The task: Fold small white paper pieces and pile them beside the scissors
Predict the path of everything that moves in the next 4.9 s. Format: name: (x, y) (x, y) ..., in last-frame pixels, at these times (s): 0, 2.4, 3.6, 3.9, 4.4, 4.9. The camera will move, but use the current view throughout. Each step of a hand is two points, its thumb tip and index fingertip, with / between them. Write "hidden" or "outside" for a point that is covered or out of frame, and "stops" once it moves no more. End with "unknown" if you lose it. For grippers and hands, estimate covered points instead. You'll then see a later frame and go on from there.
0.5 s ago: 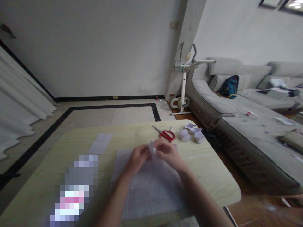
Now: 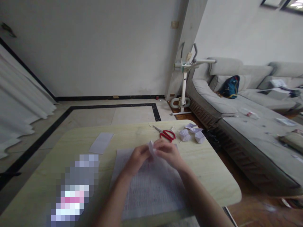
left hand: (154, 150)/(154, 156) (148, 143)/(146, 140) (151, 143)/(148, 140) stops

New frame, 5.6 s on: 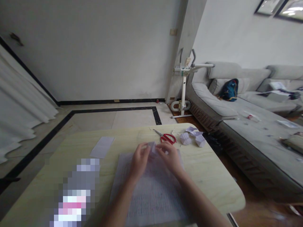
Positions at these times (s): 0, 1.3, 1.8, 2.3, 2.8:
small folded white paper piece: (152, 149) (149, 148) (146, 150) (150, 151) (144, 151)
right hand: (157, 149)/(156, 149) (166, 148)/(163, 147) unknown

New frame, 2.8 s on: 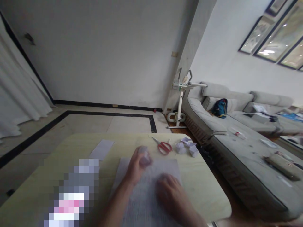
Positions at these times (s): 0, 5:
small folded white paper piece: (144, 155) (194, 165)
small white paper square: (102, 149) (93, 148)
left hand: (145, 153)/(145, 150) (93, 153)/(95, 143)
right hand: (162, 194)/(157, 186) (172, 221)/(166, 219)

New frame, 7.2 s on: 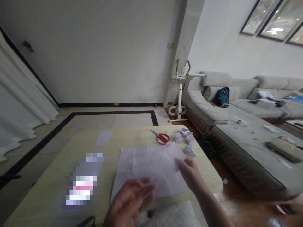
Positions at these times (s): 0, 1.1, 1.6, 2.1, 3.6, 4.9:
small white paper square: (171, 158) (210, 184) (176, 171) (153, 162) (144, 147) (150, 151)
left hand: (138, 197)/(139, 188) (119, 151)/(145, 140) (113, 151)/(138, 139) (115, 149)/(137, 137) (140, 142)/(140, 145) (145, 146)/(144, 152)
right hand: (176, 158)/(177, 164) (179, 164)/(181, 181) unknown

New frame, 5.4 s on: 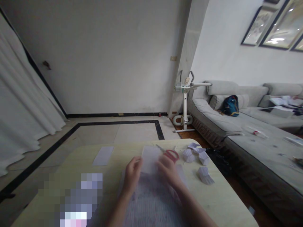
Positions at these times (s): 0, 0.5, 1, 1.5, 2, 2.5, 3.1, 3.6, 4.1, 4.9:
small white paper square: (151, 160) (145, 166) (148, 167) (150, 172) (151, 169) (151, 171) (151, 173) (156, 167) (153, 169) (154, 172)
left hand: (143, 159)/(144, 160) (142, 158)/(142, 162) (140, 158)/(140, 156) (146, 162)/(144, 162) (147, 161)/(147, 160) (147, 161)/(150, 163) (149, 161)/(152, 162) (155, 167)/(156, 161) (150, 163)/(150, 164) (152, 165)/(153, 166)
right hand: (157, 161)/(159, 164) (154, 164)/(155, 170) (157, 163)/(156, 166) (157, 162)/(156, 164) (156, 162)/(157, 166) (160, 160)/(155, 159) (154, 165)/(151, 161) (160, 158)/(161, 161) (154, 165)/(154, 165) (155, 163)/(154, 166)

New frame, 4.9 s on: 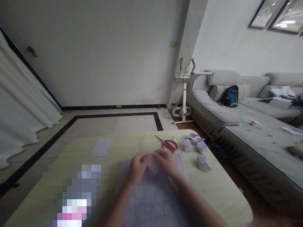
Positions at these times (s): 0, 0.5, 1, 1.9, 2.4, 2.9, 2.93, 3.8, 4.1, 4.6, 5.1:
small white paper square: (153, 162) (152, 162) (152, 163) (152, 162) (154, 156) (152, 160) stops
right hand: (154, 153)/(152, 156) (154, 153)/(152, 156) (154, 153)/(153, 158) (155, 153)/(154, 159) (152, 158)/(150, 153) (155, 153)/(155, 150) (155, 153)/(155, 152) (154, 152)/(155, 158) stops

